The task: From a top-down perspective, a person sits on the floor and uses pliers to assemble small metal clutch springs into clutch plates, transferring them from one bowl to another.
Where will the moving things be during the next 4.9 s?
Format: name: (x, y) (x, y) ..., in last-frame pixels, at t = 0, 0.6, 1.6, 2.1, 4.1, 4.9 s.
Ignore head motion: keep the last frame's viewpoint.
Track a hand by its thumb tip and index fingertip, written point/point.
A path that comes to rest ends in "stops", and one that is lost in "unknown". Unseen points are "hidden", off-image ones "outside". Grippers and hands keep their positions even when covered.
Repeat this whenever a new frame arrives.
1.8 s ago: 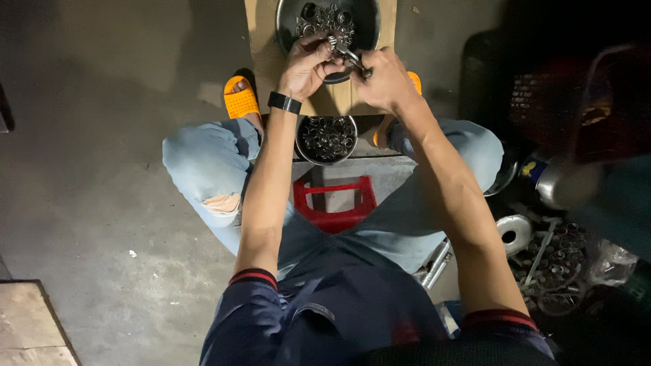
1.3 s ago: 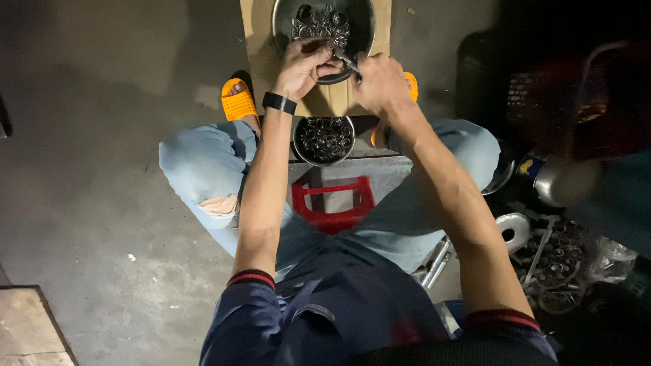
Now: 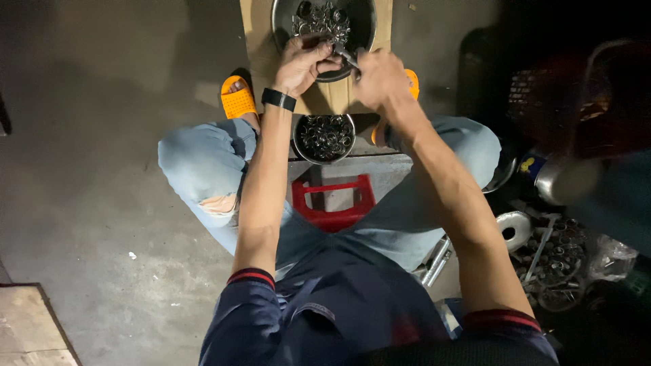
metal pliers: (349, 59) (351, 58) (362, 47) (448, 11) (432, 20) (407, 24)
bunch of small metal clutch springs: (334, 45) (331, 44) (334, 45) (316, 9) hidden hidden
left hand: (328, 48)/(332, 40) (326, 48)/(330, 36) (334, 43)/(334, 32) (317, 19)/(319, 23) (309, 64)/(317, 47) (315, 36)/(318, 23)
right hand: (357, 69)/(365, 68) (355, 70)/(365, 74) (380, 64)/(377, 64) (438, 15)/(443, 7) (418, 32)/(432, 55) (403, 42)/(426, 56)

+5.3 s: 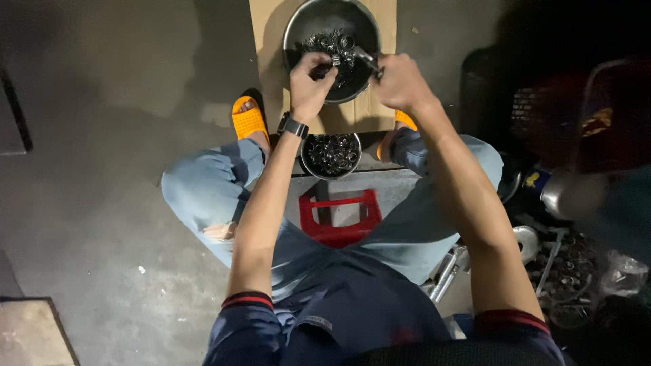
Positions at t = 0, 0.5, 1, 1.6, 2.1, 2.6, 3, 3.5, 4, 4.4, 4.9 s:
metal pliers: (368, 61) (351, 69) (353, 76) stops
left hand: (335, 70)/(330, 59) (337, 68)/(336, 48) (327, 68)/(333, 55) (329, 66)/(336, 57) (338, 67)/(343, 63) (333, 63)/(336, 64) (335, 65)/(339, 58) (333, 63)/(338, 62) (338, 66)/(342, 62) (335, 66)/(340, 59) (335, 67)/(340, 56)
right hand: (376, 77)/(379, 84) (358, 84)/(361, 82) (357, 87)/(368, 91) (357, 90)/(367, 94) (364, 92)/(371, 93) (359, 87)/(366, 97) (358, 89)/(361, 97) (357, 87)/(369, 96) (370, 85)/(369, 93) (359, 87)/(368, 92) (360, 88)/(367, 95)

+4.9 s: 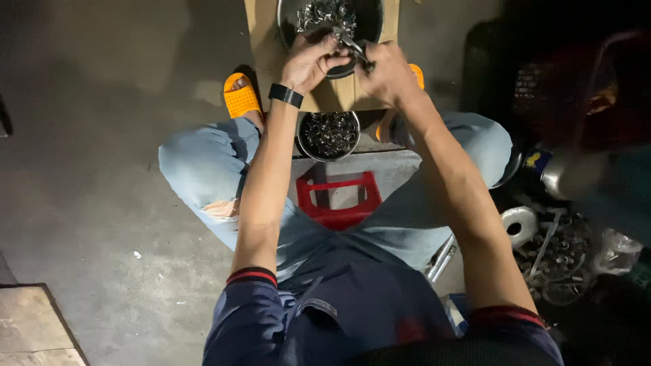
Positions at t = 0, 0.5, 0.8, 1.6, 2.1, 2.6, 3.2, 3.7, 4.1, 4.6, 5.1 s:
right hand: (361, 64)/(368, 72) (362, 62)/(366, 59) (359, 63)/(367, 65) (363, 65)/(371, 67) (355, 66)/(365, 72) (362, 65)/(371, 70) (362, 69)/(368, 76) (357, 65)/(371, 71) (366, 68)/(370, 70) (364, 66)/(371, 74) (357, 65)/(366, 74)

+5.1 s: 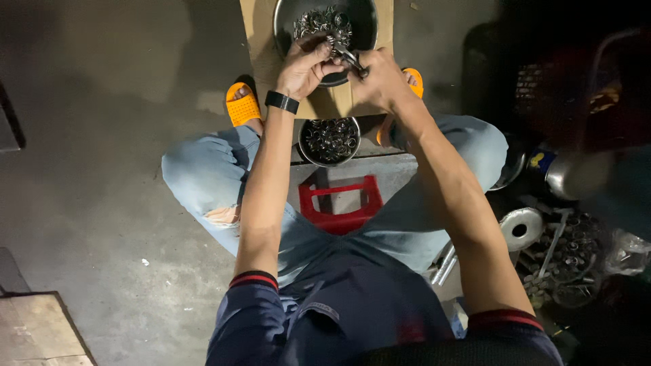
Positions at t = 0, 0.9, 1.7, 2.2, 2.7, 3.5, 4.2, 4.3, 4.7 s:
metal pliers: (352, 62) (350, 63) (346, 81) (350, 67) (347, 67) (361, 52) (352, 53) (348, 53) (346, 54)
bunch of small metal clutch springs: (332, 46) (335, 47) (330, 67) (335, 49) (328, 50) (323, 42) (310, 37) (314, 33) (323, 37)
left hand: (328, 51)/(332, 36) (331, 50)/(333, 45) (328, 63)/(324, 48) (333, 50)/(336, 48) (325, 45)/(326, 42) (324, 47)/(325, 33) (308, 38)/(311, 30) (308, 38)/(314, 25) (318, 40)/(325, 27)
right hand: (351, 72)/(360, 81) (355, 71)/(363, 81) (359, 90)/(362, 97) (353, 77)/(358, 80) (346, 77)/(356, 85) (369, 66)/(374, 68) (353, 66)/(363, 71) (350, 65)/(356, 65) (347, 66)/(355, 66)

